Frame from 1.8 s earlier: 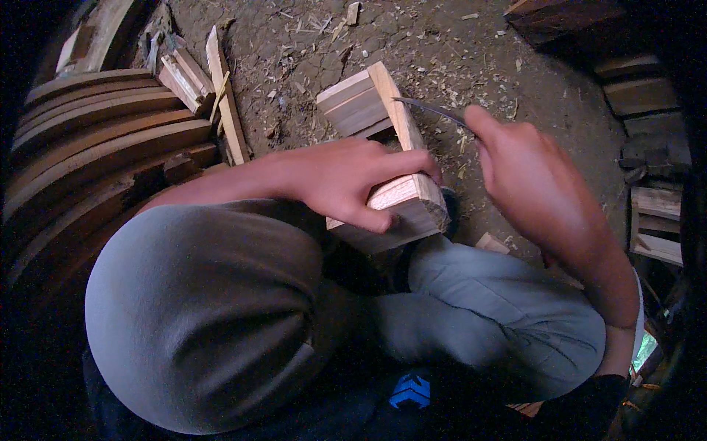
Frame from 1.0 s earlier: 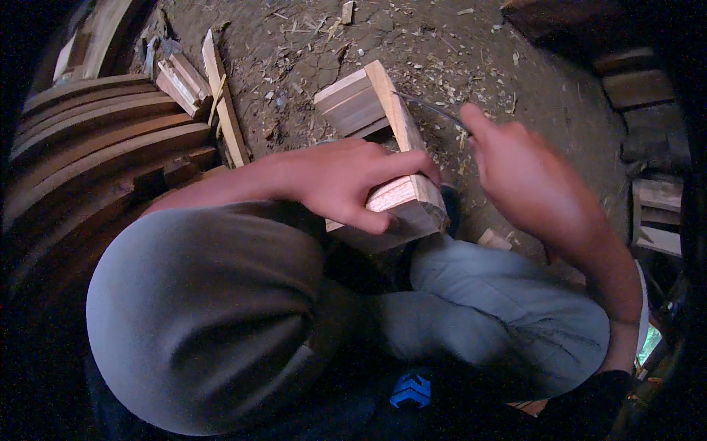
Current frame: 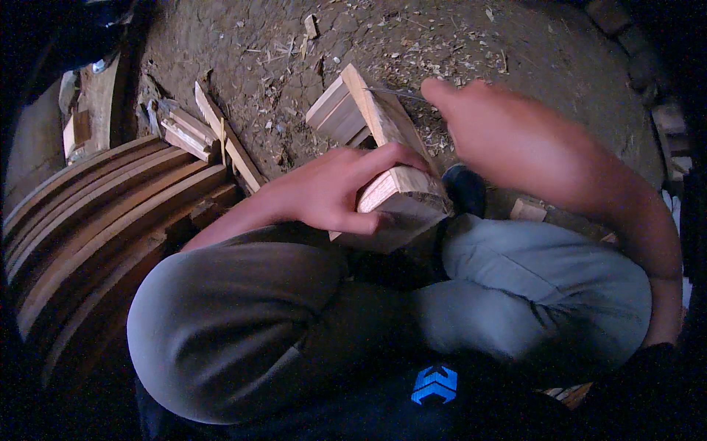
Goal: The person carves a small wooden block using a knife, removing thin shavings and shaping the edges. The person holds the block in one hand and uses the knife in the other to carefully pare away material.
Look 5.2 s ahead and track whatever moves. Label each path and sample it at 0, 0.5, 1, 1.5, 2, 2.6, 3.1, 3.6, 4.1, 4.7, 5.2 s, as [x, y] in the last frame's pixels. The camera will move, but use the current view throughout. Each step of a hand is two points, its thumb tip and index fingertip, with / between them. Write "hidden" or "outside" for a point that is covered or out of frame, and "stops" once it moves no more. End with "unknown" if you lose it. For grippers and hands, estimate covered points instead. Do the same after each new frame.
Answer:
U-shaped wooden block assembly: [383, 141] [388, 140] [382, 139] [381, 138] [379, 138] [397, 143] [366, 159] [363, 158] [354, 154] [357, 166] [349, 170]
curved carving knife: [413, 96] [394, 81] [400, 84] [424, 85] [398, 81] hidden hidden hidden hidden hidden hidden
left hand: [383, 222]/[419, 168] [383, 224]/[423, 169] [381, 228]/[422, 175] [386, 223]/[419, 172] [385, 223]/[419, 167] [373, 235]/[410, 170] [332, 216]/[346, 159] [326, 217]/[341, 161] [315, 213]/[331, 162] [316, 233]/[345, 170] [315, 244]/[341, 180]
right hand: [466, 119]/[446, 100] [435, 110]/[423, 95] [452, 110]/[435, 97] [445, 95]/[449, 86] [440, 96]/[426, 83] [439, 96]/[440, 96] [372, 96]/[376, 71] [362, 100]/[366, 85] [338, 109]/[348, 112] [324, 99]/[338, 103] [300, 107]/[317, 108]

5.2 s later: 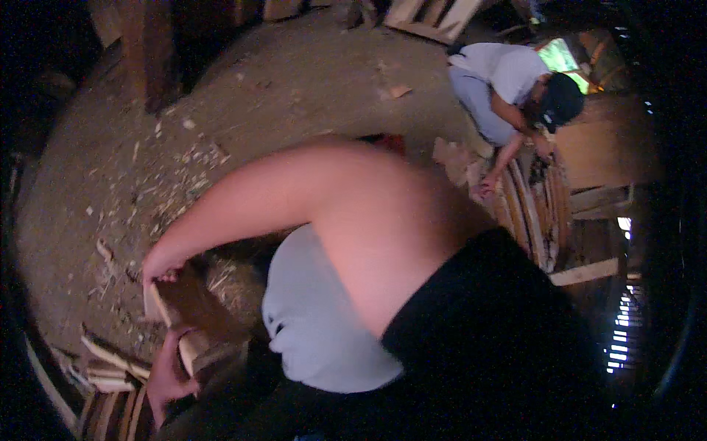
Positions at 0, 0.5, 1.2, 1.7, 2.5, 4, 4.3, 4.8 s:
U-shaped wooden block assembly: [186, 323] [188, 299] [183, 312] [182, 310] [184, 312] [167, 249] [154, 247] [162, 305]
curved carving knife: hidden [170, 207] [185, 234] [183, 209] [170, 251] [136, 156] [157, 148] [165, 214]
left hand: [204, 383]/[190, 331] [224, 365]/[223, 315] [217, 358]/[214, 314] [218, 359]/[213, 315] [220, 360]/[219, 317] [142, 342]/[115, 301] [165, 348]/[118, 298] [151, 355]/[127, 327]
right hand: [146, 291]/[156, 283] [167, 224]/[180, 217] [196, 220]/[195, 205] [192, 201]/[193, 190] [187, 235]/[188, 230] [144, 213]/[148, 197] [147, 191]/[153, 178] [170, 248]/[179, 248]

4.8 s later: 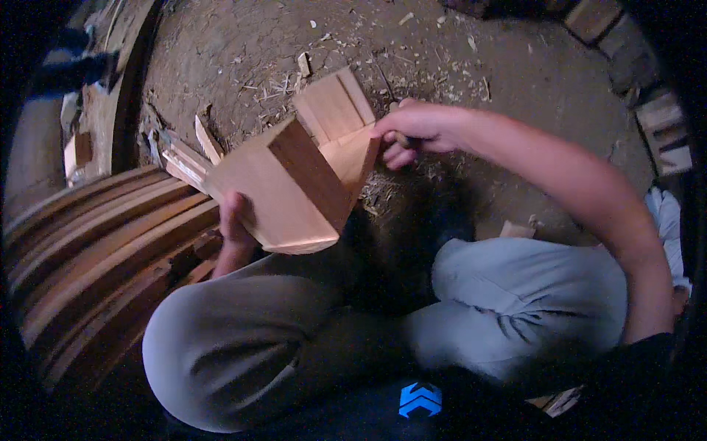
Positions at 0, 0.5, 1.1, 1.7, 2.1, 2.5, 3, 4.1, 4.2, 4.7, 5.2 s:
U-shaped wooden block assembly: [320, 171] [324, 177] [325, 177] [320, 173] [322, 176] [328, 178] [319, 171] [324, 176] [324, 176] [338, 181] [334, 181]
curved carving knife: [391, 97] [415, 160] [410, 165] [399, 159] [397, 151] [401, 155] [392, 146] [401, 147] [400, 147] [399, 151] [380, 140]
left hand: [268, 207]/[254, 161] [268, 200]/[259, 161] [267, 208]/[258, 165] [262, 209]/[254, 169] [270, 209]/[258, 169] [278, 212]/[263, 168] [250, 197]/[257, 169] [277, 206]/[263, 168] [280, 209]/[263, 169] [311, 225]/[273, 172] [301, 218]/[270, 171]
right hand: [372, 129]/[380, 136] [436, 170]/[452, 180] [422, 183]/[438, 185] [416, 179]/[423, 181] [414, 179]/[428, 174] [414, 170]/[433, 177] [402, 162]/[415, 164] [411, 173]/[431, 172] [412, 174]/[427, 169] [433, 184]/[437, 181] [415, 171]/[409, 169]

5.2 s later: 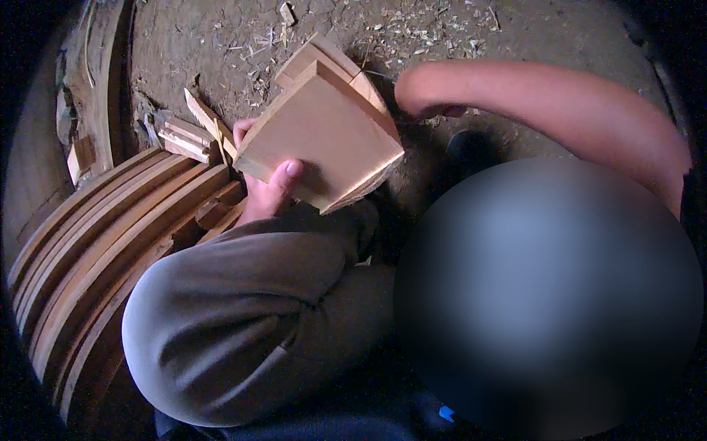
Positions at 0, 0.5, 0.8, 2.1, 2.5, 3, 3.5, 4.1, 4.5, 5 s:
U-shaped wooden block assembly: [331, 119] [309, 110] [298, 110] [283, 143] stops
curved carving knife: [387, 77] [386, 62] [386, 52] [410, 98] [402, 91] [391, 77] [386, 71] [392, 79] stops
left hand: [294, 164]/[259, 118] [253, 151]/[260, 128] [239, 151]/[246, 129] [179, 144]/[197, 118] [178, 141]/[197, 116] [177, 140]/[197, 115] [176, 139]/[196, 114] [177, 139]/[197, 116] stops
right hand: [429, 109]/[423, 107] [422, 107]/[418, 104] [419, 72]/[420, 66] [431, 101]/[435, 96] [423, 88]/[425, 82] [415, 74]/[423, 64] [412, 65]/[421, 54] [414, 74]/[422, 58] [419, 81]/[423, 72] [416, 79]/[422, 69]

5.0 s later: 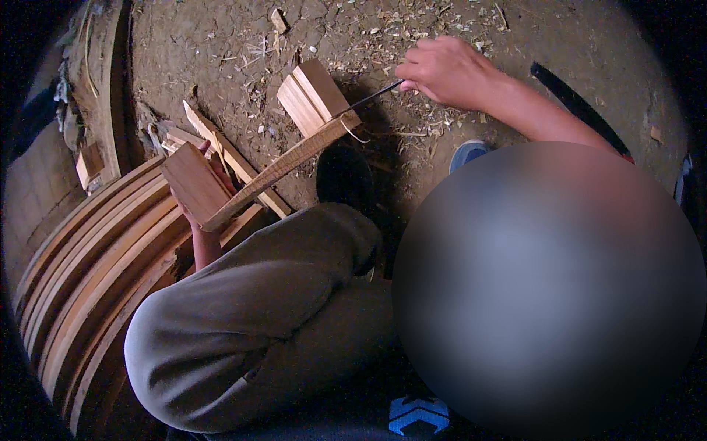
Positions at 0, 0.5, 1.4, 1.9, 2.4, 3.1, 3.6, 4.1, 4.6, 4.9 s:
U-shaped wooden block assembly: [274, 162] [274, 163] [278, 166] [278, 168] [281, 170] [283, 169] [288, 168] [289, 166] [291, 164] [294, 158]
curved carving knife: [386, 89] [383, 89] [385, 94] [386, 100] [428, 113] [374, 86] [382, 86] [388, 84] [386, 87] [383, 89]
right hand: [407, 88]/[414, 76] [407, 83]/[413, 72] [408, 89]/[414, 78] [410, 99]/[414, 88] [447, 107]/[450, 100] [364, 121]/[377, 113] [375, 116]/[381, 118] [378, 112]/[385, 112] [378, 117]/[387, 118] [366, 115]/[373, 115]

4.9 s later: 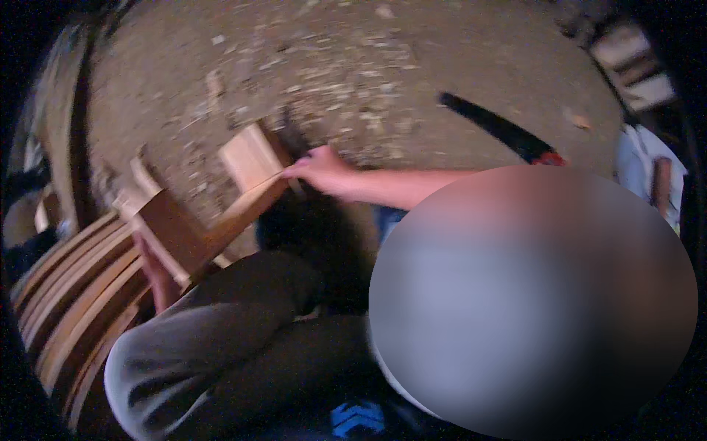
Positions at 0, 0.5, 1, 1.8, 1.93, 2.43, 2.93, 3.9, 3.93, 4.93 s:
U-shaped wooden block assembly: [230, 218] [217, 221] [224, 231] [226, 229] [225, 229] [231, 209] [225, 193] [244, 185] [243, 185] [252, 180]
curved carving knife: [297, 143] [274, 137] [313, 122] [320, 111] [321, 110] [324, 100] [304, 118] [336, 177] [336, 177] [309, 153]
left hand: [141, 228]/[159, 208] [177, 185]/[195, 171] [134, 240]/[153, 219] [138, 240]/[156, 218] [134, 238]/[155, 215] [155, 239]/[153, 199] [170, 234]/[165, 197] [197, 224]/[181, 193] [196, 224]/[180, 194] [195, 217]/[187, 194]
right hand: [284, 170]/[291, 169] [274, 163]/[288, 152] [319, 147]/[325, 142] [317, 142]/[326, 135] [319, 141]/[328, 134] [321, 131]/[331, 124] [330, 131]/[332, 121] [361, 177]/[379, 187] [361, 177]/[379, 187] [326, 168]/[340, 169]

